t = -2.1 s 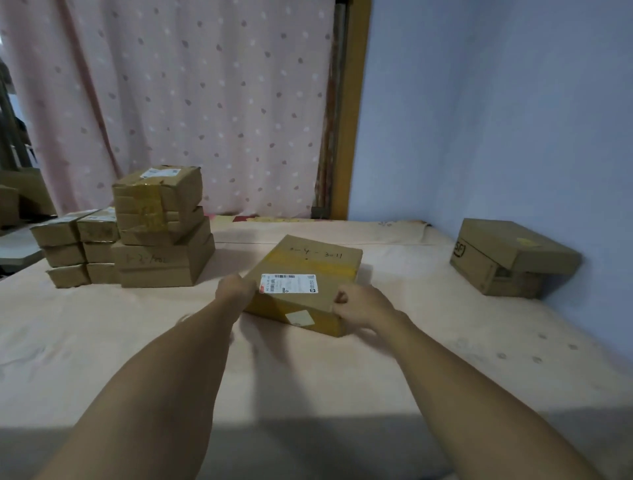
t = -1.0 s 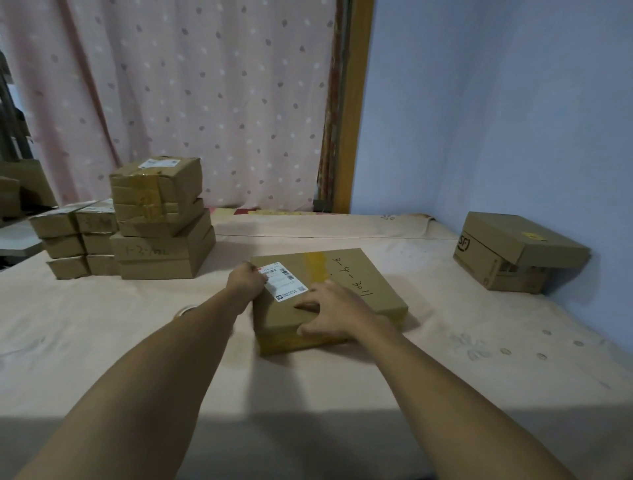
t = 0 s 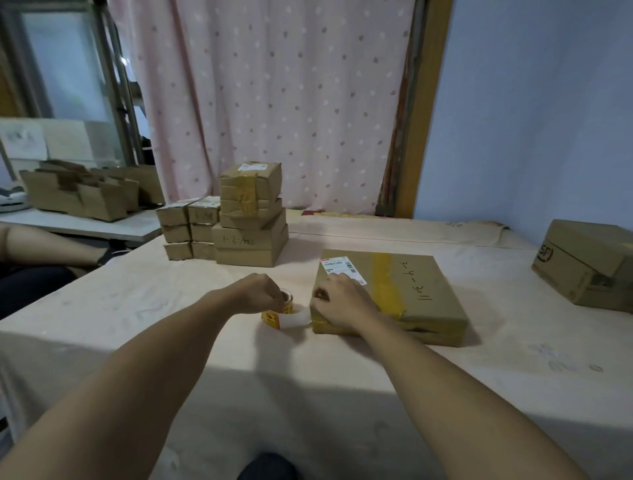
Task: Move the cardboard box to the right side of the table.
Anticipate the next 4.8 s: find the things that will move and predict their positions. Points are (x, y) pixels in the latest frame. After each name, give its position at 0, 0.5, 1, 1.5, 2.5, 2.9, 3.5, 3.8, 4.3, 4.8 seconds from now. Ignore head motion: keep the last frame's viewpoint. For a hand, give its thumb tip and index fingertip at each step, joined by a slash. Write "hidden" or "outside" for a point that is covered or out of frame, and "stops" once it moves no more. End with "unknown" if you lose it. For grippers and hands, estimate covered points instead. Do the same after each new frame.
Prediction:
roll of yellow stickers: (279, 312) (280, 306) (294, 278) (319, 276) (277, 298) (275, 304) (271, 298) stops
yellow fragile sticker: hidden hidden hidden (328, 273) (339, 271) (349, 274) (399, 282) (424, 288) (420, 294) (421, 295)
left hand: (281, 303)/(278, 310) (276, 305)/(270, 305) (304, 265)/(294, 276) (322, 276)/(320, 276) (275, 293)/(267, 298) (296, 281)/(277, 285) (381, 272)/(384, 274) (407, 280)/(411, 279) (416, 287)/(413, 283) (416, 290)/(413, 286)
right hand: (314, 296)/(314, 294) (291, 298)/(293, 286) (304, 276)/(305, 266) (321, 272)/(327, 265) (349, 270)/(345, 268) (355, 273)/(359, 266) (403, 272)/(400, 268) (426, 280)/(422, 273) (426, 286)/(425, 275) (424, 284)/(440, 281)

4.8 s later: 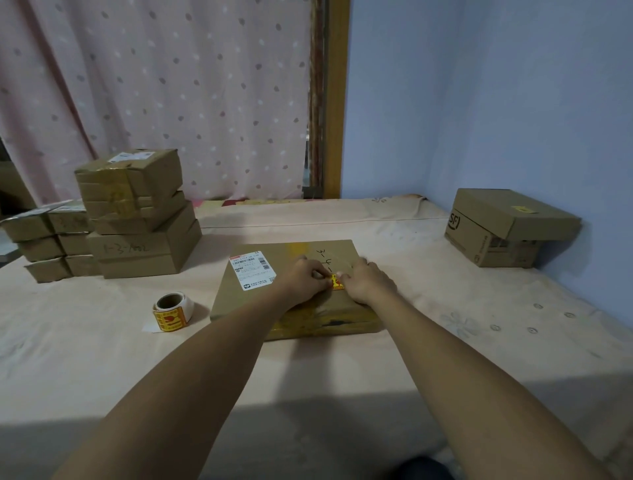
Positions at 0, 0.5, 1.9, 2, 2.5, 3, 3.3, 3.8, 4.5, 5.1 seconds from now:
large flat cardboard box with yellow tape: (300, 287) (300, 287) (379, 284) (395, 280) (411, 262) (402, 258) stops
yellow fragile sticker: (337, 282) (339, 281) (411, 278) (420, 276) (410, 266) (379, 261) stops
plain flat cardboard box with yellow sticker: (514, 213) (514, 213) (514, 213) (514, 213) (514, 213) (514, 213) (519, 211) (515, 212) (477, 184) (430, 189)
cardboard box with SF logo: (488, 245) (488, 245) (488, 245) (488, 245) (488, 245) (488, 245) (500, 250) (497, 253) (462, 233) (414, 239)
left hand: (331, 279)/(329, 274) (331, 279)/(329, 272) (298, 259)/(282, 264) (327, 261)/(300, 277) (396, 266)/(382, 271) (445, 235)/(437, 225) (507, 205)/(479, 222) (511, 208)/(487, 220) (469, 186)/(460, 204) (409, 185)/(406, 205)
right hand: (339, 271)/(357, 265) (332, 278)/(349, 265) (434, 289)/(430, 301) (436, 288)/(437, 298) (461, 277)/(455, 304) (546, 279)/(539, 282) (568, 234)/(559, 251) (551, 220)/(539, 232) (515, 192)/(502, 207) (464, 201)/(455, 218)

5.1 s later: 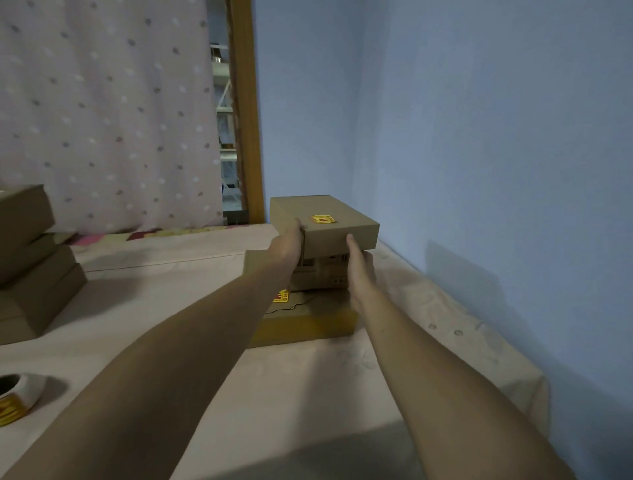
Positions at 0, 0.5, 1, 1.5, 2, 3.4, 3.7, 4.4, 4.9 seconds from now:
large flat cardboard box with yellow tape: (302, 307) (302, 307) (297, 307) (344, 291) (386, 280) (413, 281) (412, 281) (404, 280) (404, 280)
yellow fragile sticker: (282, 296) (282, 296) (279, 297) (332, 282) (384, 273) hidden hidden (399, 273) (399, 273)
plain flat cardboard box with yellow sticker: (323, 221) (316, 222) (317, 223) (366, 215) (410, 210) (428, 212) (428, 211) (414, 212) (414, 212)
cardboard box with SF logo: (318, 269) (310, 271) (309, 270) (355, 255) (398, 246) (426, 248) (428, 249) (411, 247) (411, 247)
left hand: (295, 221)/(298, 240) (273, 222)/(278, 233) (258, 283)/(254, 292) (307, 280)/(303, 281) (369, 278)/(361, 276) (431, 213)/(406, 216) (430, 218)/(403, 219) (324, 273)/(312, 260) (133, 286)/(121, 272)
right hand: (350, 234)/(350, 248) (350, 227)/(355, 234) (360, 265)/(352, 278) (390, 294)/(397, 289) (412, 290)/(424, 280) (417, 296)/(427, 285) (416, 300)/(426, 283) (347, 273)/(358, 263) (179, 278)/(203, 257)

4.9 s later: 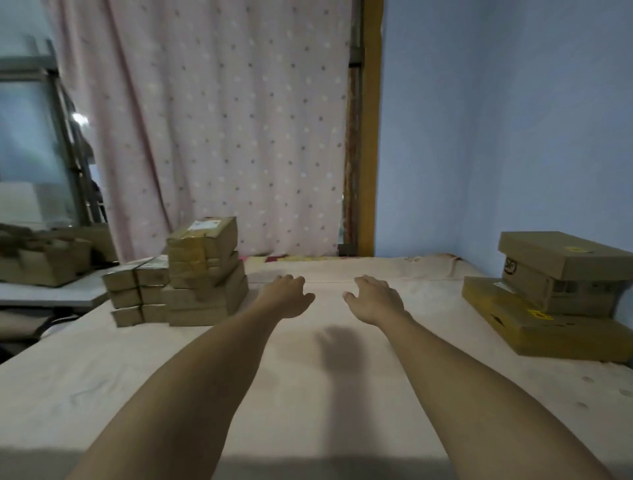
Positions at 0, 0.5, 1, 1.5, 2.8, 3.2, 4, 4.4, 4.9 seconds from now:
roll of yellow stickers: (226, 360) (226, 360) (226, 360) (226, 360) (226, 360) (225, 361) (225, 362) (244, 330) (250, 325)
long taped cardboard box with white label: (203, 245) (203, 245) (213, 244) (244, 224) (332, 323) stops
left hand: (313, 292)/(300, 282) (181, 266)/(174, 266) (178, 233)/(171, 242) (209, 231)/(200, 244) (319, 329)/(307, 331) (274, 326)/(267, 331) (223, 359)/(222, 354) (249, 327)/(240, 329) (250, 331)/(251, 322)
right hand: (346, 290)/(358, 277) (224, 264)/(239, 256) (199, 244)/(217, 243) (246, 231)/(255, 238) (352, 321)/(349, 333) (327, 302)/(332, 292) (240, 354)/(234, 344) (244, 331)/(259, 306) (250, 324)/(259, 314)

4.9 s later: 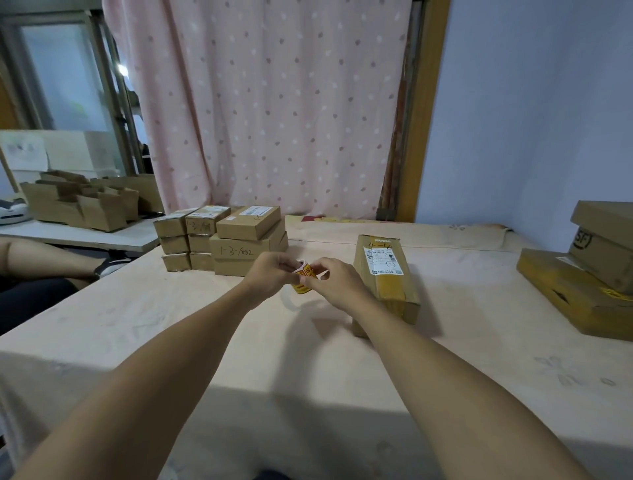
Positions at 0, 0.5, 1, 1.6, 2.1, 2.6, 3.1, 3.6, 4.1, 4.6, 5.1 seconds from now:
roll of yellow stickers: (303, 278) (298, 281) (284, 295) (301, 313) (295, 306) stops
long taped cardboard box with white label: (387, 280) (387, 280) (387, 280) (387, 280) (387, 280) (387, 280) (387, 280) (387, 280) (387, 280) (389, 285) (463, 269)
yellow fragile sticker: (310, 271) (312, 273) (324, 260) (357, 266) (375, 268) (399, 268) (398, 267) (398, 272) (399, 274) (397, 271) (477, 251)
left hand: (300, 284)/(301, 276) (295, 285)/(297, 277) (281, 293)/(286, 286) (291, 315)/(291, 311) (349, 255)/(348, 266) (382, 270)/(381, 264) (384, 265)/(380, 251) (385, 268)/(386, 262) (384, 272)/(385, 267) (367, 267)/(362, 282) (457, 271)/(442, 264)
right hand: (301, 277)/(309, 269) (312, 269)/(314, 271) (337, 263)/(333, 262) (363, 260)/(363, 257) (378, 258)/(373, 254) (393, 264)/(400, 253) (396, 266)/(402, 253) (397, 268)/(401, 260) (407, 269)/(399, 266) (410, 275)/(409, 289) (476, 263)/(472, 263)

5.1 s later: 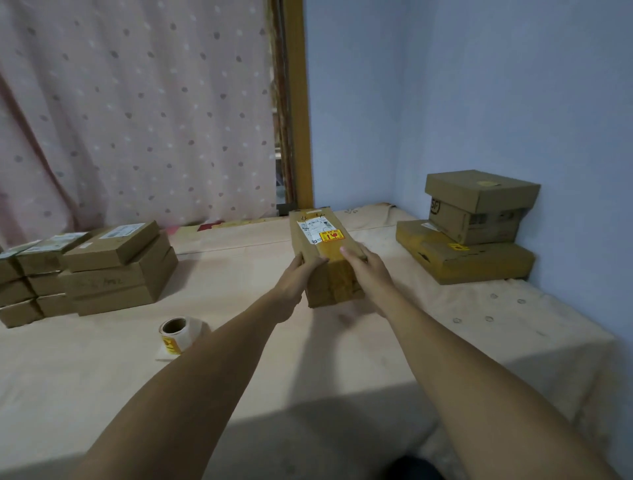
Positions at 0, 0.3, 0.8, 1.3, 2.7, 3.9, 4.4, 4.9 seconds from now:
long taped cardboard box with white label: (325, 254) (382, 240) (434, 228) stops
yellow fragile sticker: (331, 236) (400, 219) (459, 204) (462, 204) (447, 205) hidden hidden hidden
small flat cardboard box with white label: (112, 244) (112, 244) (112, 244) (112, 244) (112, 244) (120, 244) (132, 241) (207, 236)
left hand: (327, 256)/(318, 252) (390, 239)/(381, 235) (454, 217)/(433, 225) (455, 221)/(436, 222) (308, 255)/(295, 245) (83, 248)/(68, 254) (97, 247)/(94, 250) (175, 250)/(169, 252)
right hand: (341, 245)/(341, 246) (398, 233)/(416, 234) (472, 212)/(474, 223) (474, 225)/(487, 227) (319, 252)/(335, 245) (107, 263)/(125, 238) (128, 246)/(141, 235) (212, 249)/(228, 243)

